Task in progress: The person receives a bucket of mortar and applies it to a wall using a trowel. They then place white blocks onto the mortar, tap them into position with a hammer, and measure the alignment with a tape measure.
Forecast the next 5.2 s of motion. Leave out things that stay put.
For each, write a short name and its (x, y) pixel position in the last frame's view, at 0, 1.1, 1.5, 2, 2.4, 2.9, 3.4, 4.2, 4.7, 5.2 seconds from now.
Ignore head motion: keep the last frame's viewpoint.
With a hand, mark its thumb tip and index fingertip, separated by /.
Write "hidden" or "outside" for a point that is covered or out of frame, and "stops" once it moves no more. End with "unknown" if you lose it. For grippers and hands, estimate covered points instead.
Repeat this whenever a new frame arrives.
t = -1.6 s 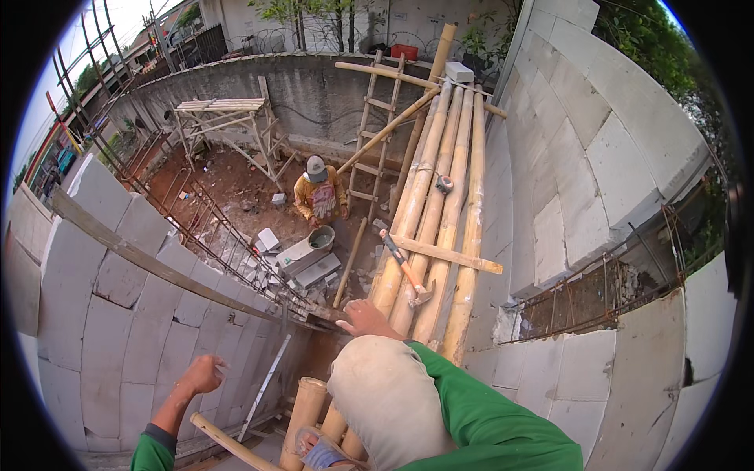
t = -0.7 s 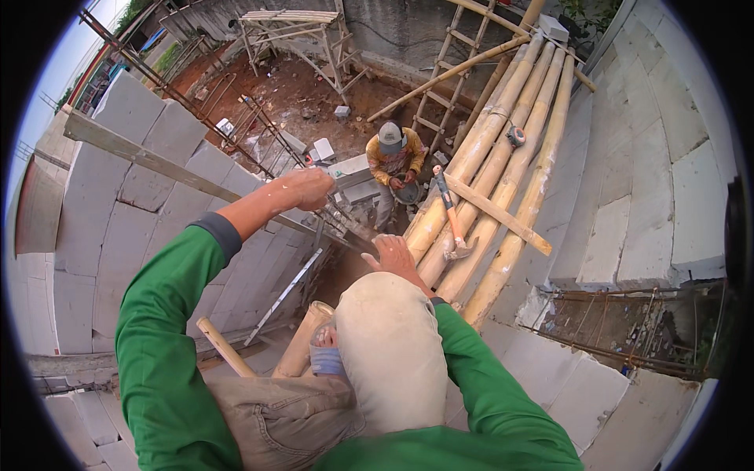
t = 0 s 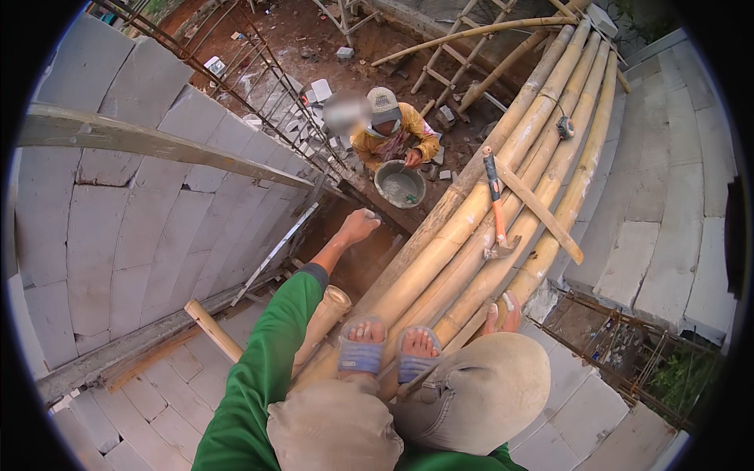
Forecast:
grey mortar bucket with green-handled trowel: (399, 185) (380, 195) (350, 197) (458, 265) (496, 298) (484, 288) stops
left hand: (376, 223)/(370, 216) (390, 183)/(379, 199) (359, 171)/(355, 192) (488, 277)/(493, 280) (550, 343)/(550, 346) (500, 320)/(506, 290) (335, 191)/(332, 164) unknown
right hand: (492, 305)/(505, 294) (489, 336)/(504, 327) (495, 336)/(509, 327) (500, 337)/(511, 331) (511, 340)/(520, 335) (537, 328)/(545, 321) (618, 348)/(631, 310) (455, 384)/(472, 340) unknown

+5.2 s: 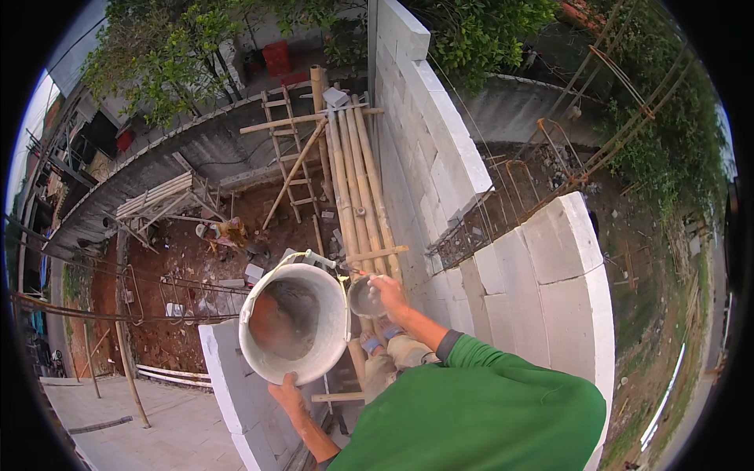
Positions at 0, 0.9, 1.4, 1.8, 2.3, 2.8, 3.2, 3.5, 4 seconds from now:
white bucket with orange bottom: (295, 324) (637, 263) (661, 322) (669, 336) (667, 366) (663, 372) (627, 324) (561, 284) (438, 326)
left hand: (291, 377)/(281, 367) (604, 286)/(616, 251) (656, 322)/(675, 294) (668, 341)/(683, 321) (685, 352)/(701, 339) (683, 348)/(694, 340) (624, 311)/(624, 284) (505, 310)/(501, 267) (382, 351)/(378, 323)
right hand: (371, 276)/(367, 284) (618, 319)/(619, 298) (621, 347)/(630, 335) (618, 369)/(625, 356) (627, 375)/(630, 374) (628, 389)/(629, 385) (624, 402)/(625, 398) (640, 390)/(637, 399) (625, 358)/(624, 348)

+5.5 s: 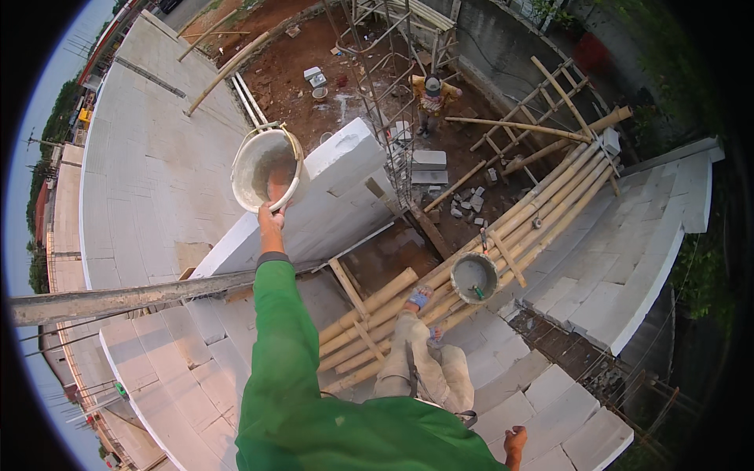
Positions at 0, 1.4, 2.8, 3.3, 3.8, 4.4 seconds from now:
white bucket with orange bottom: (269, 171) (287, 176) stops
left hand: (271, 202)/(272, 201) (437, 292)/(434, 290) (570, 264)/(561, 264) (650, 260)/(641, 282) (646, 197)/(642, 206) (572, 189)/(568, 194)
right hand: (509, 430)/(513, 428) (477, 400)/(477, 400) (551, 358)/(544, 354) (656, 267)/(649, 265) (623, 269)/(617, 271) (635, 223)/(634, 222)

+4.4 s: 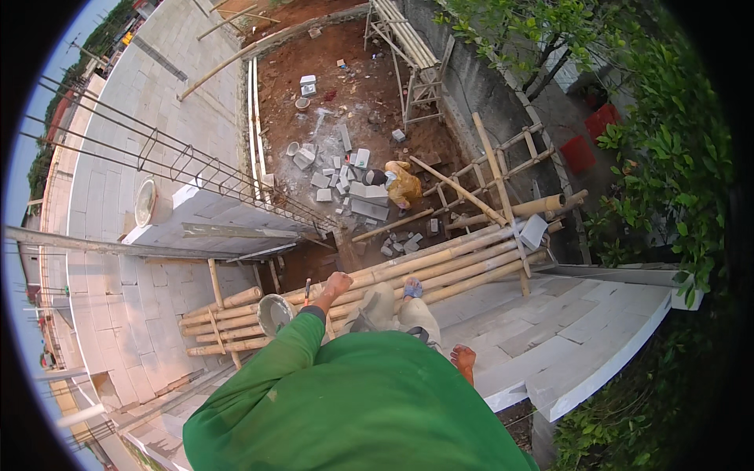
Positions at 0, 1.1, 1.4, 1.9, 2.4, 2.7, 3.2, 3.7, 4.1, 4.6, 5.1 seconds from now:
small tape measure: (372, 295) (372, 295) (372, 295) (372, 295) (367, 290) (370, 262) hidden hidden hidden hidden hidden
white concrete block: hidden (358, 198) (358, 198) (358, 198) (358, 198) (358, 198) (358, 198) (379, 208) (385, 207) (393, 232) (373, 236)
left hand: (350, 279)/(348, 281) (387, 330)/(390, 331) (389, 343)/(392, 343) (359, 335)/(360, 335) (331, 319)/(329, 319) (317, 302)/(315, 301) (343, 273)/(340, 271) (347, 266)/(347, 264) (353, 259)/(359, 256) (384, 243)/(398, 232) (368, 256)/(371, 249)
right hand: (453, 347)/(454, 346) (440, 231)/(442, 232) (415, 240)/(418, 239) (379, 285)/(369, 283) (373, 290)/(363, 291) (368, 262)/(365, 258) (444, 264)/(447, 252) (381, 227)/(397, 208) (393, 217)/(405, 201) (389, 242)/(379, 218) (373, 251)/(374, 222)

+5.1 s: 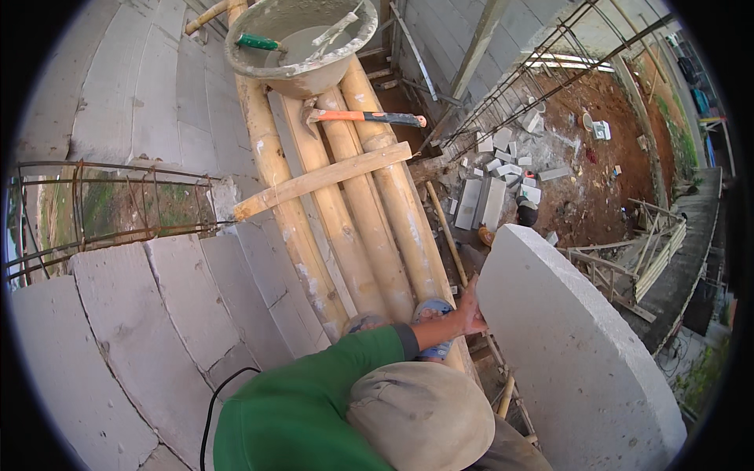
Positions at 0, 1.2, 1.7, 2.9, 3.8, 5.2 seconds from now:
white concrete block: (577, 353) (355, 225) (363, 220) stops
white concrete block with small hole: (491, 204) (491, 204) (491, 204) (491, 204) (575, 319) (381, 240)
left hand: (476, 281)/(500, 296) (222, 295)/(233, 282) (279, 238)/(266, 210) (400, 238)/(400, 198) (499, 293)/(490, 315) (265, 272)/(293, 249)
right hand: (608, 448)/(659, 426) (473, 189)/(469, 162) (474, 250)/(468, 255) (512, 278)/(529, 302) (584, 334)/(628, 344) (604, 308)/(598, 250)

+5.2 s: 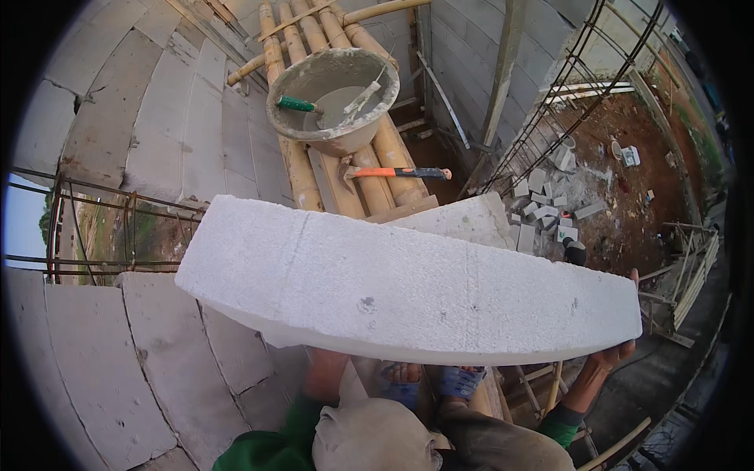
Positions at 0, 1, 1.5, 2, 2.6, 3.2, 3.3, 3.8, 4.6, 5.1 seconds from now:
white concrete block with small hole: (406, 288) (368, 291) (378, 276) (375, 279) (375, 279) (375, 279) (375, 279) (375, 279) hidden hidden
white concrete block: (554, 247) (554, 247) (554, 247) (554, 247) (616, 324) (695, 333) hidden hidden (329, 300) (350, 296)
left hand: (298, 317)/(323, 298) (216, 378)/(212, 374) (217, 339)/(215, 336) (305, 300)/(294, 271) (350, 283)/(339, 249) (377, 300)/(355, 259) (392, 331)/(371, 295) (372, 385)/(407, 382) (209, 301)/(233, 336) (232, 299)/(238, 325)
right hand: (624, 334)/(617, 275) (527, 227)/(508, 199) (502, 165)/(481, 156) (544, 302)/(554, 311) (587, 345)/(589, 381) (664, 378)/(698, 360) unknown

